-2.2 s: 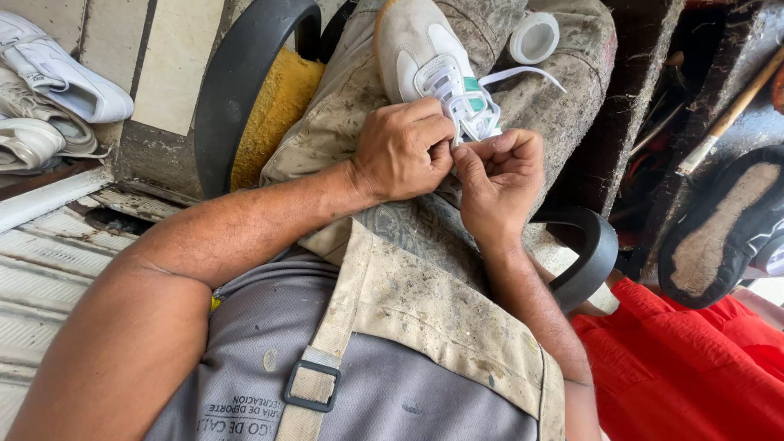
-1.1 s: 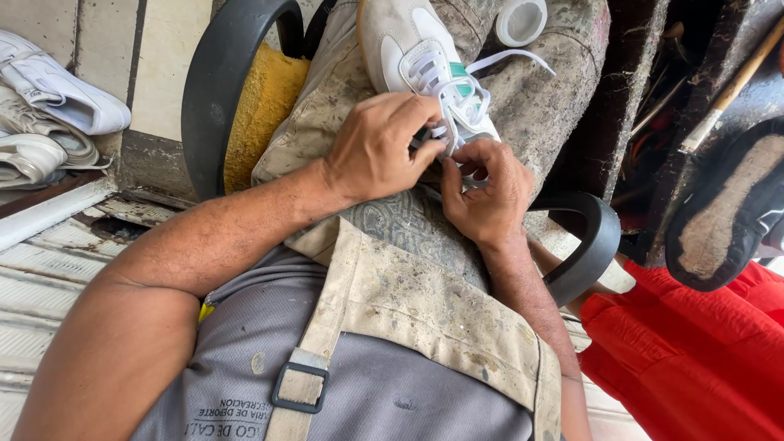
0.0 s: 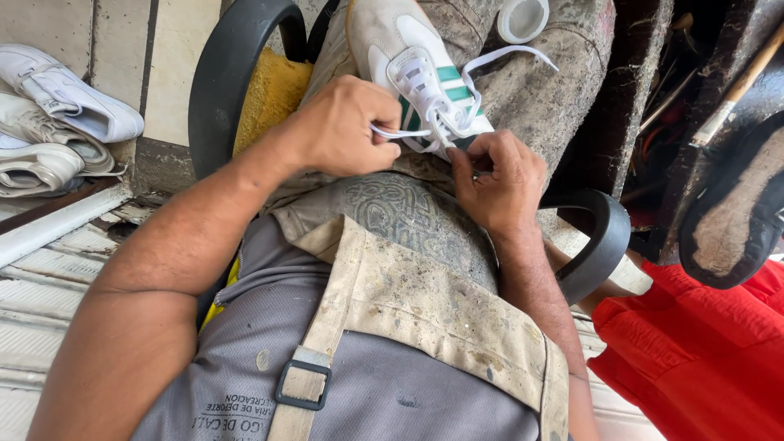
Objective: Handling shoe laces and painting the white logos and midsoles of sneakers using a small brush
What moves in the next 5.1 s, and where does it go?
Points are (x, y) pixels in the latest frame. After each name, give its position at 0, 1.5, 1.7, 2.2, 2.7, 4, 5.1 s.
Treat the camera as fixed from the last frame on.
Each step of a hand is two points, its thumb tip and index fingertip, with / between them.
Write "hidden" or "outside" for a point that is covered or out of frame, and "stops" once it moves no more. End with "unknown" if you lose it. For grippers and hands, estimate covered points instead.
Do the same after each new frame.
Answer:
white sneaker with green stripes: (423, 81) (436, 70) (443, 69) (433, 73) (442, 73) (434, 93) (437, 84)
left hand: (385, 139)/(365, 139) (436, 109)/(460, 71) (458, 136)/(444, 94) (406, 150)/(428, 116) (477, 110)/(492, 78) (486, 99)/(505, 75) (419, 85)/(424, 79)
right hand: (455, 148)/(475, 158) (491, 106)/(501, 84) (487, 104)/(498, 87) (499, 99)/(509, 86) (492, 102)/(526, 70) (458, 109)/(506, 89) (483, 112)/(512, 104)

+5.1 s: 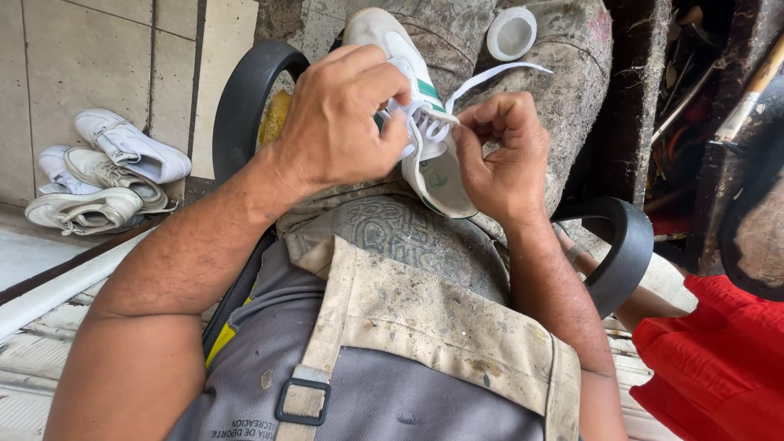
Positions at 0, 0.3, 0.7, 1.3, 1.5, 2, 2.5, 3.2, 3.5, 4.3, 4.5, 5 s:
white sneaker with green stripes: (412, 108) (404, 107) (404, 107) (392, 123) (394, 123) (387, 132) (386, 133) (399, 127) (399, 124) (400, 131) stops
left hand: (393, 111)/(395, 105) (436, 123)/(412, 139) (393, 116)/(390, 128) (407, 119)/(447, 85) (419, 115)/(450, 74) (419, 134)/(464, 96) (410, 121)/(439, 80) (443, 136)/(475, 95) (428, 130)/(473, 95) (389, 52)/(414, 66) (433, 112)/(440, 126) (425, 93)/(420, 111)
right hand: (464, 130)/(486, 120) (448, 135)/(475, 125) (454, 135)/(472, 148) (449, 150)/(447, 143) (458, 132)/(456, 153) (439, 139)/(450, 165) (437, 139)/(454, 159) (447, 134)/(467, 156) (445, 136)/(464, 159) (453, 133)/(471, 157) (448, 129)/(467, 145) (448, 122)/(466, 138)

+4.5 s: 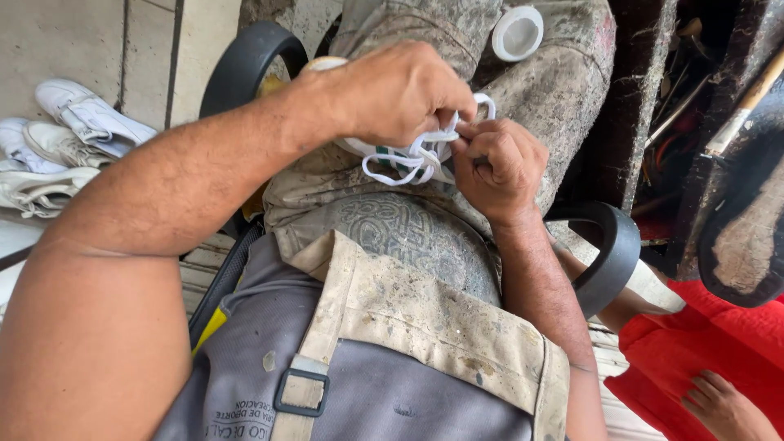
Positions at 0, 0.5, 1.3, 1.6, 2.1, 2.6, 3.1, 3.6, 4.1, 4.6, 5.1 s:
white sneaker with green stripes: (404, 137) (404, 137) (404, 143) (402, 144) (406, 141) (411, 143) (414, 147) (416, 144) (419, 142) (420, 139) (425, 145)
left hand: (439, 116)/(447, 131) (431, 94)/(425, 112) (414, 107)/(378, 118) (380, 144)/(360, 133) (381, 142)/(385, 84) (397, 160)/(418, 151) (381, 158)/(366, 150) (401, 145)/(404, 147) (399, 151)/(412, 142) (403, 149)/(416, 139) (399, 172)/(400, 152)
right hand: (456, 135)/(474, 152) (456, 128)/(473, 146) (469, 122)/(478, 146) (475, 123)/(481, 146) (433, 174)/(443, 175) (466, 171)/(464, 171) (446, 186)/(453, 170) (470, 153)/(462, 130) (456, 118)/(456, 111) (430, 174)/(447, 170) (430, 176)/(449, 175)

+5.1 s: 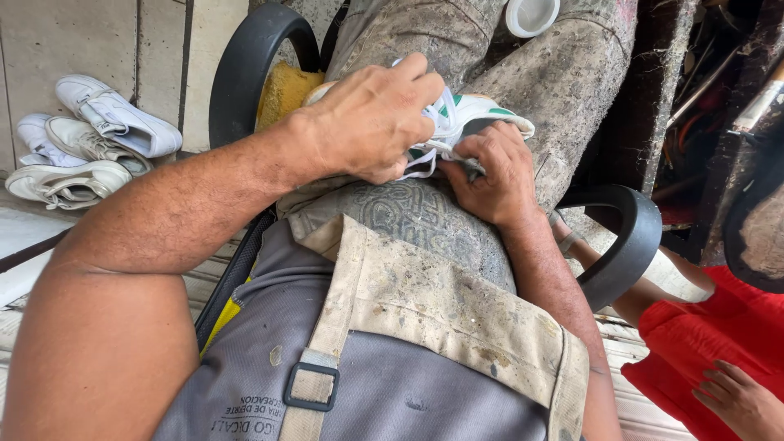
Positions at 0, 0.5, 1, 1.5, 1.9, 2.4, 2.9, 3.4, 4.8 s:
white sneaker with green stripes: (434, 125) (431, 121) (433, 109) (436, 78) (439, 74) (435, 73) (450, 77) (452, 76) (444, 82)
left hand: (407, 153)/(408, 132) (414, 130)/(396, 126) (454, 63)/(469, 25) unknown
right hand: (439, 157)/(459, 155) (460, 137)/(454, 149) (427, 148)/(454, 116) (497, 105)/(479, 119) (489, 112)/(494, 92) (495, 116)/(483, 114) (488, 91)/(488, 64) (487, 81)/(520, 79) (489, 78)/(522, 74)

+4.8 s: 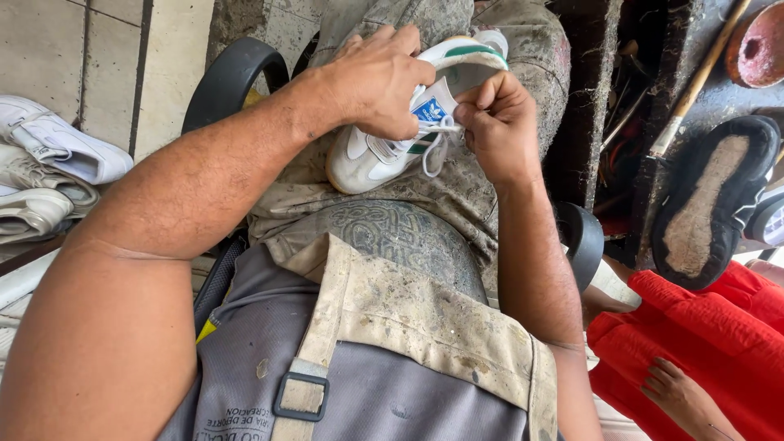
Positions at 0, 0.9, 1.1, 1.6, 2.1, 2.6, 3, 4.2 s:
wooden-handled paintbrush: (699, 77) (699, 77) (699, 77) (699, 77) (699, 77) (711, 93) (708, 120) hidden
left hand: (408, 123)/(422, 93) (429, 111)/(418, 109) (445, 121)/(431, 119) (439, 117)/(441, 109) (442, 106)/(452, 80) (426, 110)/(441, 76) (429, 108)/(443, 77) (417, 99)/(426, 59)
right hand: (458, 113)/(487, 110) (446, 146)/(460, 115) (445, 147)/(461, 110) (444, 130)/(479, 121) (475, 150)/(491, 145) (678, 122)/(694, 121) (667, 170)/(683, 162) (502, 50)/(506, 46)

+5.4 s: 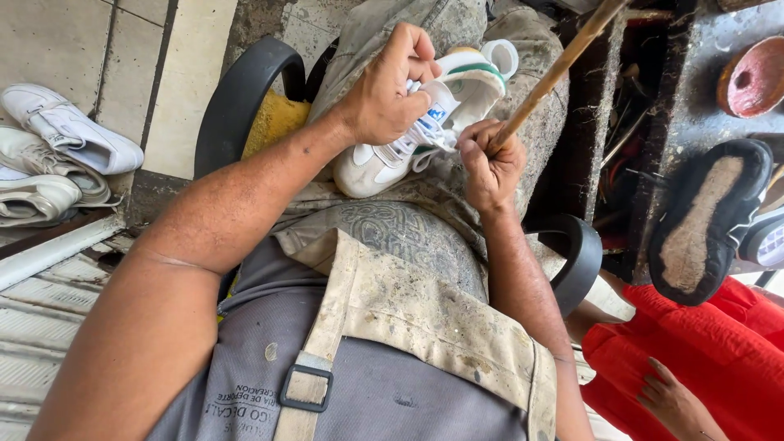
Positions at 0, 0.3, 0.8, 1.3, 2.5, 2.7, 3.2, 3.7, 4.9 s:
white sneaker with green stripes: (419, 123) (420, 123) (424, 125) (417, 126) (420, 125) (401, 123) (390, 153) (383, 157) (404, 156)
wooden-handled paintbrush: (551, 76) (529, 79) (532, 85) (500, 81) (568, 97) (535, 55) (497, 73) (511, 85) (605, 138)
left hand: (426, 92)/(425, 62) (431, 95)/(424, 66) (435, 99)/(439, 72) (430, 100)/(432, 69) (423, 117)/(440, 72) (405, 112)/(398, 60) (391, 150)/(381, 100) (387, 154)/(379, 108) (423, 155)/(449, 117)
right hand: (466, 141)/(481, 156) (441, 139)/(477, 153) (453, 127)/(479, 136) (436, 138)/(474, 124) (442, 120)/(491, 126) (428, 105)/(483, 98) (408, 139)/(450, 123) (417, 142)/(451, 137) (506, 183)/(507, 186)

